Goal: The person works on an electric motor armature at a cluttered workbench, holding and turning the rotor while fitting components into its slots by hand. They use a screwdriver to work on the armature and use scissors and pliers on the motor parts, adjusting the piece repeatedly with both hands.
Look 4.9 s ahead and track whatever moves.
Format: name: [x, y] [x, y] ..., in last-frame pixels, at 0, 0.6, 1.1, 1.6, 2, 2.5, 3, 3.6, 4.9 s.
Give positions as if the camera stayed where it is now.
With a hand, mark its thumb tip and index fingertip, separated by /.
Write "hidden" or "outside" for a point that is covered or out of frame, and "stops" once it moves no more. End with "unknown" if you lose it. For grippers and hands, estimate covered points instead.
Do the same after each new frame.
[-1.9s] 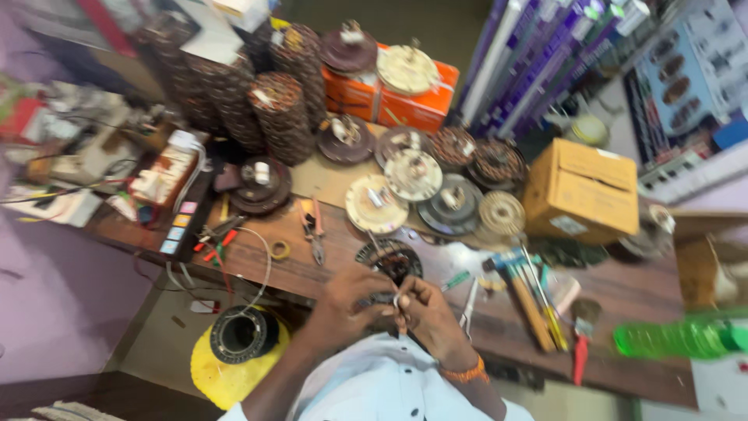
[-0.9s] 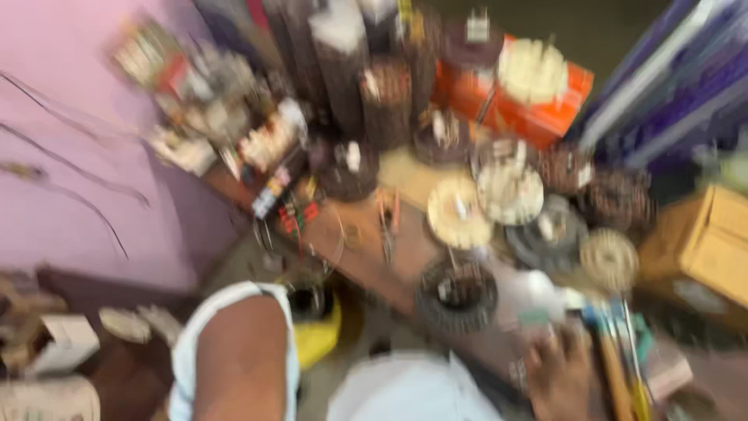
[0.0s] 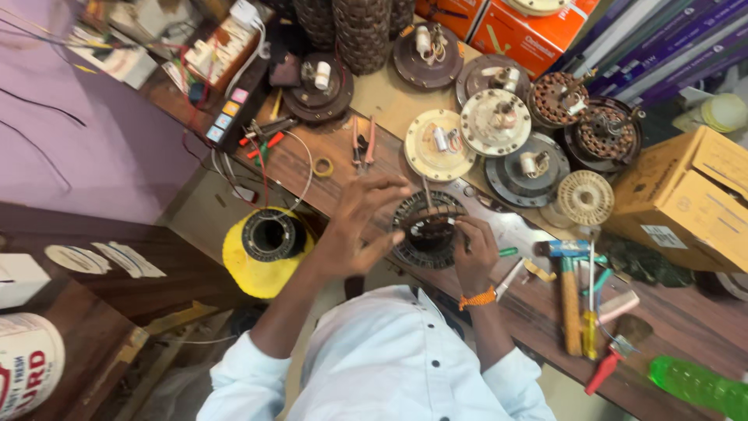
copper-wound motor armature with shaft: [435, 225] [433, 213] [443, 217] [441, 218] [440, 217] [441, 216] [435, 217] [434, 269] [431, 272]
left hand: [399, 235]/[401, 192] [432, 223]/[432, 197] [442, 225]/[434, 213] [444, 227]/[435, 214] [443, 226]/[434, 213] [444, 225]/[437, 212] [439, 227]/[435, 212] [432, 291]/[432, 252] [427, 284]/[424, 259]
right hand: [457, 225]/[460, 223] [458, 221]/[460, 215] [460, 224]/[466, 221] [461, 225]/[466, 224] [454, 226]/[454, 223] [456, 226]/[451, 222] [456, 231]/[449, 223] [449, 284]/[450, 258] [448, 289]/[446, 262]

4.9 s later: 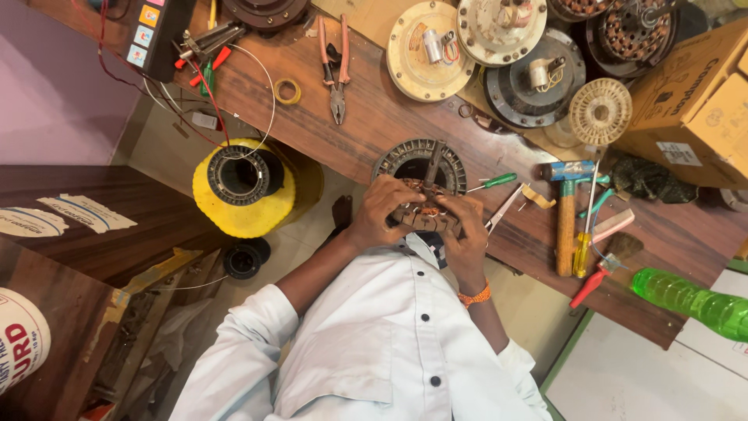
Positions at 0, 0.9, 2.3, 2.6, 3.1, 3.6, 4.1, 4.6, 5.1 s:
copper-wound motor armature with shaft: [425, 212] [429, 198] [426, 178] [425, 177] [428, 176] [429, 172] [428, 199] [438, 217] [442, 209]
green-handled screwdriver: [490, 184] [490, 184] [490, 184] [490, 184] [490, 184] [490, 184] [484, 186] [478, 171] [519, 180]
left hand: [422, 225]/[418, 199] [428, 210]/[431, 185] [429, 189]/[430, 166] [426, 189]/[429, 166] [424, 189]/[430, 166] [422, 183]/[430, 160] [424, 208]/[428, 188] [427, 228]/[434, 219] [430, 225]/[434, 205]
right hand: [443, 226]/[442, 199] [444, 210]/[448, 175] [436, 191]/[457, 178] [444, 202]/[444, 182] [447, 204]/[437, 183] [445, 201]/[439, 178] [498, 165]/[515, 158] [486, 176]/[515, 129] [523, 175]/[534, 150]

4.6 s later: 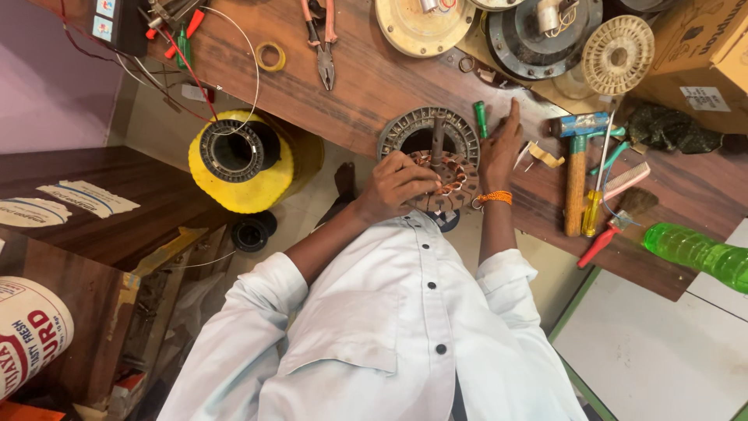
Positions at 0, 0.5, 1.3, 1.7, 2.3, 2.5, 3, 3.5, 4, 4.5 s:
copper-wound motor armature with shaft: [439, 182] [443, 174] [436, 176] [437, 178] [440, 178] [440, 177] [442, 147] stops
green-handled screwdriver: [482, 129] [526, 136] [526, 187] [514, 187] [492, 189] [506, 183] [527, 169] [512, 151] [503, 138] [496, 160]
left hand: [429, 194]/[435, 185] [431, 191]/[434, 171] [446, 198]/[442, 182] [447, 198]/[453, 165] [445, 199]/[457, 171] [445, 197]/[457, 171] [434, 160]/[440, 120] [430, 165]/[449, 122] [438, 157]/[449, 128] [440, 156]/[449, 130]
right hand: [490, 133]/[522, 79] [530, 131]/[542, 102] [521, 186]/[549, 176] [505, 184]/[531, 180] [474, 186]/[491, 183] [494, 178]/[504, 175] [527, 163]/[530, 160] [505, 142]/[515, 139] [492, 132]/[494, 137] [485, 148]/[491, 151]

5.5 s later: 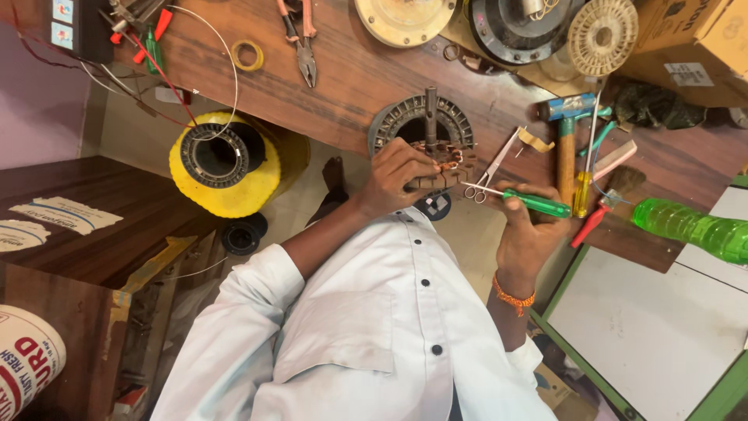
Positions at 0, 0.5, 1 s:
green-handled screwdriver: [517, 199] [505, 189] [500, 185]
right hand: [509, 194]/[524, 188] [491, 189]/[505, 180] [483, 186]/[497, 176]

